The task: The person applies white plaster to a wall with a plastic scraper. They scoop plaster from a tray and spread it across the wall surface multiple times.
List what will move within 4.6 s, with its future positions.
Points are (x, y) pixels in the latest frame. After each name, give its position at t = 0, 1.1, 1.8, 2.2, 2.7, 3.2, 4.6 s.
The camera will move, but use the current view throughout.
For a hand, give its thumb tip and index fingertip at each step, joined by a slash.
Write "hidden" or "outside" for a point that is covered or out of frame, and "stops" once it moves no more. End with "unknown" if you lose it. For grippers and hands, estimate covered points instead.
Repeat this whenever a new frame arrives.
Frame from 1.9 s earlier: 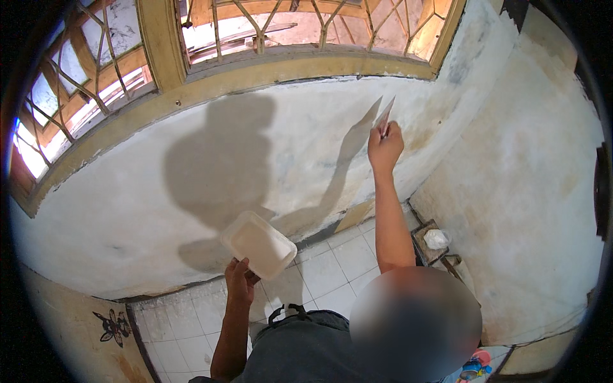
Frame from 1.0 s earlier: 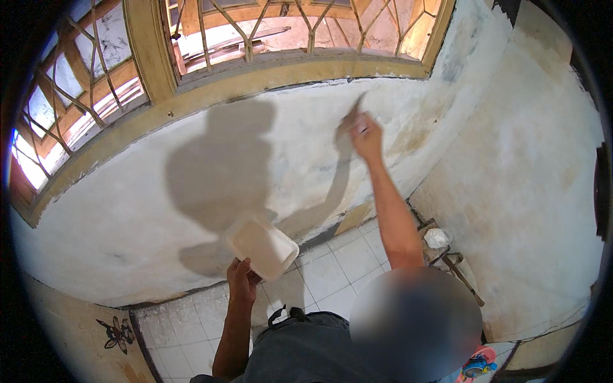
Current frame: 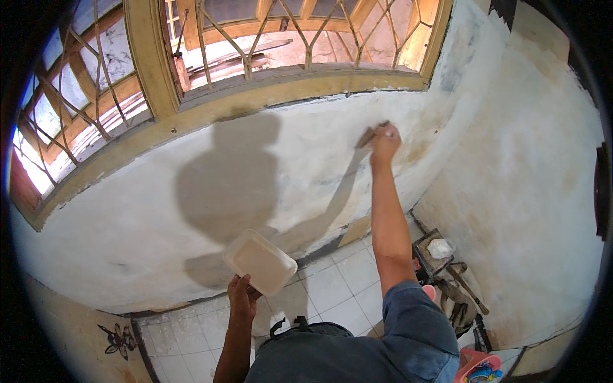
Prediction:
white plastic plaster tray: (261, 262) (260, 268) (267, 267) (255, 270) (228, 281) (207, 285) (180, 303)
red plastic scraper: (377, 131) (333, 130) (284, 255) (262, 268) (243, 273) (240, 271) (251, 257)
left hand: (247, 276)/(249, 268) (245, 279)/(249, 272) (257, 279)/(259, 270) (251, 282)/(253, 274) (222, 292)/(224, 283) (195, 295)/(199, 287) (166, 313)/(171, 305)
right hand: (378, 130)/(379, 131) (327, 139)/(327, 138) (295, 243)/(295, 233) (271, 258)/(269, 249) (252, 263)/(253, 255) (253, 275)/(251, 268) (261, 253)/(258, 252)

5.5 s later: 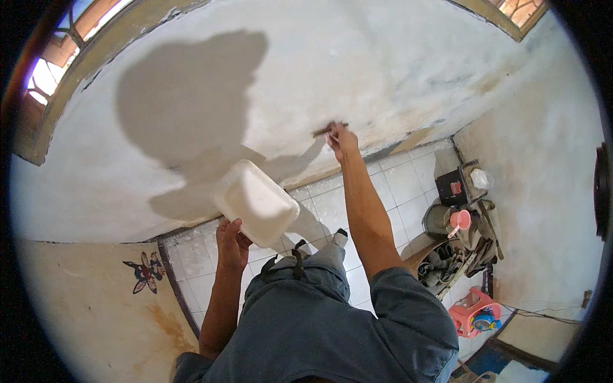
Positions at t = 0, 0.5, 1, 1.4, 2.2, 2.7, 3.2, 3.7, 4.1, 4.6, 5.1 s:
red plastic scraper: (331, 130) (339, 142) (343, 102) (332, 155) (334, 122) (380, 113) (384, 123) (332, 130) (366, 115) (370, 123) (319, 160)
right hand: (338, 124)/(334, 125) (348, 147)/(346, 142) (348, 98)/(346, 96) (340, 154)/(339, 146) (343, 136)/(342, 129) (376, 118)/(374, 120) (382, 126)/(378, 126) (332, 142)/(334, 134) (362, 120)/(368, 117) (360, 133)/(366, 135) (319, 168)/(323, 162)

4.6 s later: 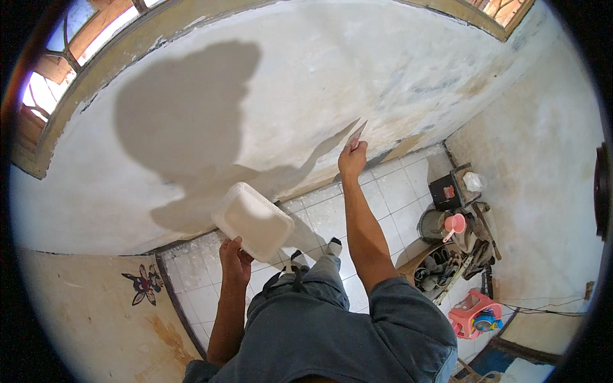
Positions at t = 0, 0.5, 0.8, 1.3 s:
red plastic scraper: (358, 134) (310, 171) (357, 141) (333, 158)
right hand: (349, 145)/(355, 146) (310, 180)/(314, 174) (359, 135)/(356, 140) (326, 163)/(326, 168)

